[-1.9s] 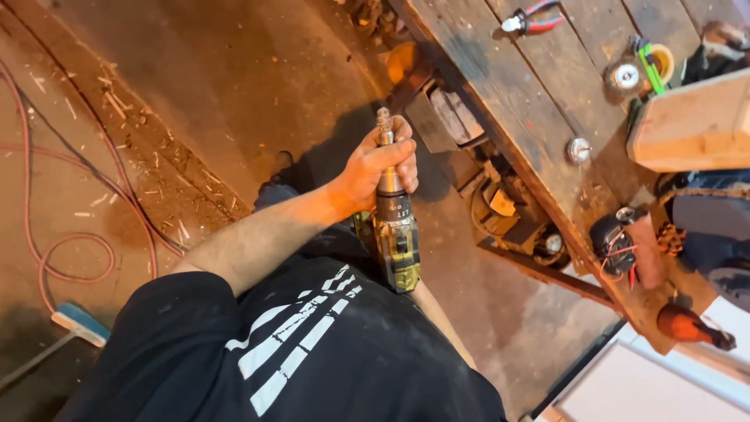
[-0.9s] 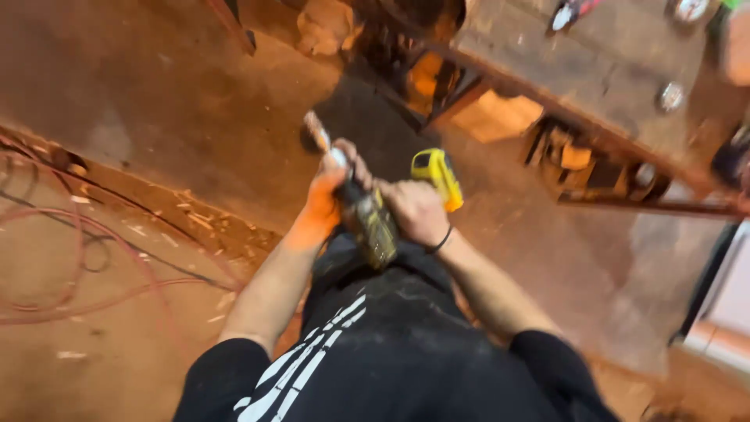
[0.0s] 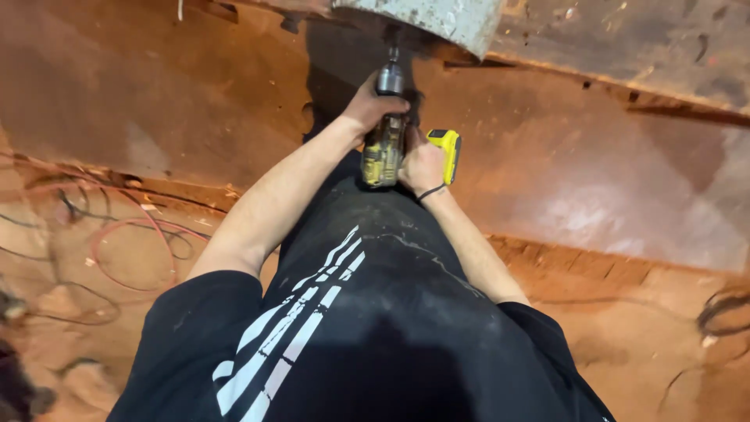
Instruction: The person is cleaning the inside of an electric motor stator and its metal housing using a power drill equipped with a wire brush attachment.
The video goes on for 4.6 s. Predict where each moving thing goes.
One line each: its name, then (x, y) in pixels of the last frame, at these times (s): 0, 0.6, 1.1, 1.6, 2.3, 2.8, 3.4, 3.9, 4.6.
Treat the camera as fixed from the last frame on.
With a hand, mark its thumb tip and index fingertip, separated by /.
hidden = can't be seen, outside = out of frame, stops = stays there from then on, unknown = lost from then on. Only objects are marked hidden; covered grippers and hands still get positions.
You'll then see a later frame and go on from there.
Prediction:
yellow and black cordless drill with wire brush: (387, 143) (384, 126) (371, 111) (371, 114) (383, 116) (380, 113) (376, 106) (379, 108) (388, 114)
left hand: (404, 105)/(397, 78) (406, 87)/(395, 61) (389, 71)/(377, 47) (389, 76)/(381, 55) (401, 78)/(396, 56) (394, 70)/(388, 49) (391, 64)/(387, 42) (397, 66)/(394, 45) (404, 74)/(401, 53)
right hand: (396, 151)/(406, 125) (377, 134)/(394, 102) (370, 129)/(387, 97) (379, 137)/(391, 99) (381, 136)/(401, 104) (384, 132)/(399, 94) (390, 135)/(399, 108) (393, 134)/(407, 94) (399, 136)/(411, 106)

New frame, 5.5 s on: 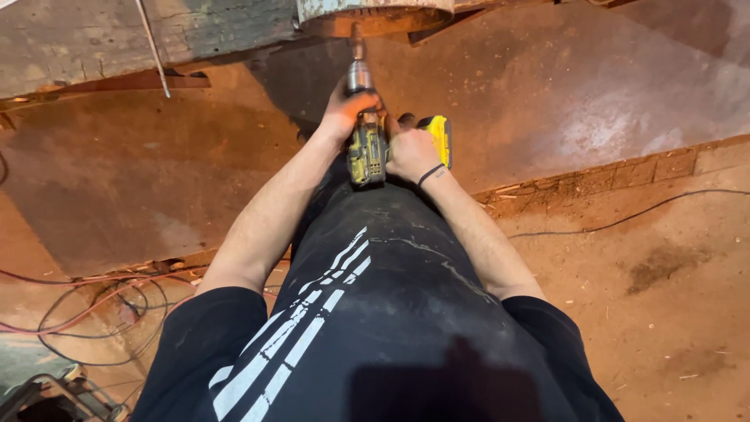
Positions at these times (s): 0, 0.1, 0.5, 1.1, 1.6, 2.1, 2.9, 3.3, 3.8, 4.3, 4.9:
yellow and black cordless drill with wire brush: (370, 137) (375, 134) (389, 131) (395, 133) (399, 134) (399, 133) (394, 143) (394, 147) (395, 148) (397, 140) (391, 138)
left hand: (375, 96)/(368, 76) (379, 96)/(372, 76) (391, 93)/(385, 78) (400, 92)/(394, 79) (407, 93)/(401, 84) (409, 92)/(403, 74) (407, 109)/(399, 88) (405, 111)/(399, 95) (405, 109)/(399, 96) (407, 104)/(399, 90) (401, 97)/(395, 86)
right hand: (392, 157)/(394, 117) (393, 156)/(397, 119) (402, 148)/(409, 122) (410, 149)/(417, 125) (411, 150)/(420, 128) (411, 153)/(422, 130) (407, 167)/(416, 143) (412, 168)/(418, 143) (412, 167)/(417, 145) (408, 159)/(417, 137) (410, 154)/(415, 132)

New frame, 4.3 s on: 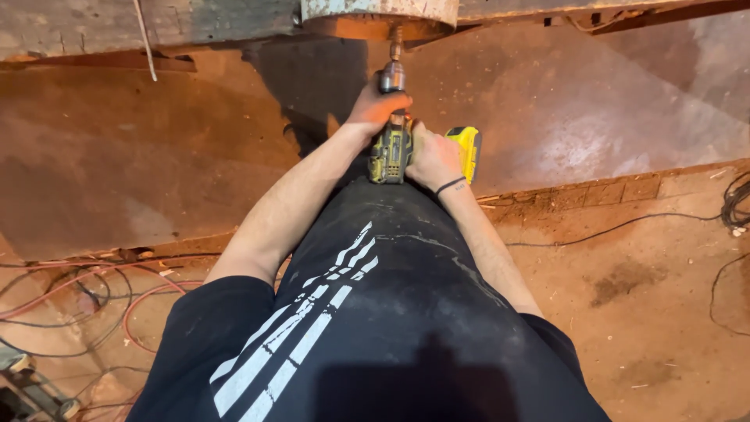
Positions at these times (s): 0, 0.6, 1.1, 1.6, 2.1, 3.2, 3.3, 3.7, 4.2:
yellow and black cordless drill with wire brush: (395, 136) (389, 133) (389, 126) (388, 127) (381, 122) (379, 120) (377, 123) (376, 122) (367, 125)
left hand: (407, 100)/(398, 84) (402, 92)/(395, 79) (403, 86)/(397, 74) (405, 86)/(400, 66) (399, 82)/(395, 61) (400, 79)/(394, 65) (399, 79)/(393, 65) (393, 74)/(385, 64) (379, 75)/(372, 70)
right hand: (405, 156)/(415, 134) (407, 151)/(414, 129) (403, 148)/(411, 125) (396, 146)/(409, 122) (385, 138)/(399, 118) (384, 139)/(397, 120) (385, 141)/(396, 120) (394, 139)/(400, 122) (380, 141)/(387, 123)

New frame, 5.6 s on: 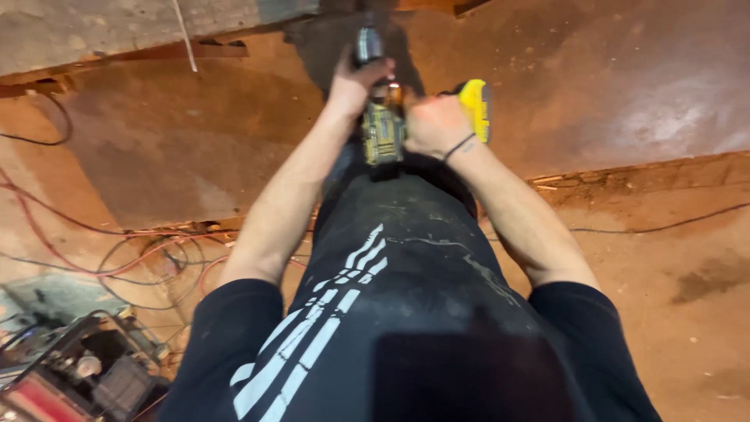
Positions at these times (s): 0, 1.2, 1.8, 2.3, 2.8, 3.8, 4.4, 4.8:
yellow and black cordless drill with wire brush: (384, 117) (392, 110) (394, 112) (396, 110) (397, 108) (388, 97) (401, 100) (407, 99)
left hand: (390, 61)/(376, 45) (400, 62)/(393, 44) (405, 59)/(396, 44) (406, 57)/(397, 41) (406, 56)/(394, 37) (388, 45)/(380, 35) (410, 51)/(404, 40) (416, 53)/(410, 45)
right hand: (408, 128)/(412, 99) (409, 128)/(411, 102) (410, 126)/(409, 102) (414, 124)/(409, 98) (414, 123)/(413, 96) (411, 115)/(410, 93) (421, 122)/(420, 87) (427, 122)/(432, 100)

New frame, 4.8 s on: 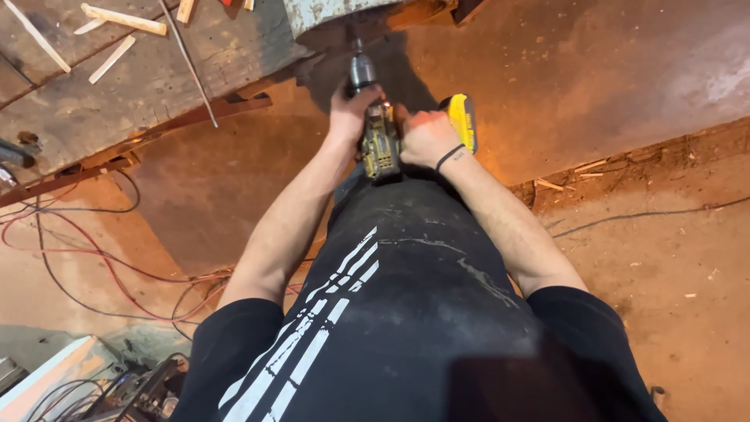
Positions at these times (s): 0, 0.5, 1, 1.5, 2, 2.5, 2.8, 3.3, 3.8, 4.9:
yellow and black cordless drill with wire brush: (381, 130) (385, 129) (381, 124) (382, 125) (389, 123) (398, 127) (394, 125) (390, 119) (393, 105) (385, 98)
left hand: (376, 89)/(371, 83) (378, 87)/(376, 82) (381, 80)/(381, 75) (381, 79)/(379, 73) (388, 76)/(388, 69) (405, 78)/(405, 69) (396, 73)/(399, 63) (399, 65)/(401, 58) (407, 55)/(415, 56) (386, 37)/(396, 28)
right hand: (407, 146)/(407, 125) (409, 141)/(407, 108) (409, 139)/(409, 114) (411, 137)/(411, 110) (416, 140)/(420, 127) (413, 139)/(417, 122) (412, 138)/(413, 118) (401, 132)/(402, 111) (393, 132)/(396, 106) (390, 116)/(391, 80)

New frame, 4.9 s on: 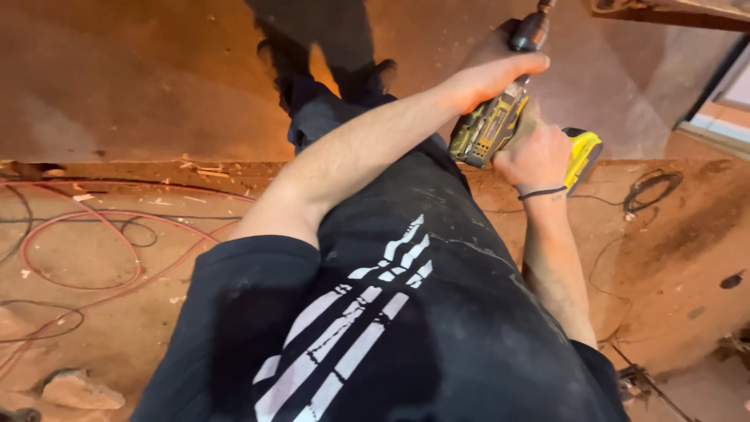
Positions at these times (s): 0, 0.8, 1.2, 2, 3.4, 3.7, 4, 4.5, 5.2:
yellow and black cordless drill with wire brush: (497, 115) (493, 107) (492, 105) (488, 105) (529, 115) (519, 110) (525, 115) (522, 115) (501, 107)
left hand: (547, 60)/(537, 41) (544, 50)/(534, 42) (544, 53)/(534, 41) (538, 57)/(533, 36) (580, 65)/(562, 52) (569, 59)/(551, 44) (570, 65)/(555, 46) (564, 63)/(548, 45) (549, 52)/(531, 38)
right hand: (504, 141)/(525, 106) (489, 127)/(516, 93) (495, 128)/(514, 98) (487, 137)/(511, 108) (541, 135)/(555, 121) (533, 132)/(548, 112) (538, 133)/(553, 114) (538, 134)/(551, 116) (524, 127)/(536, 110)

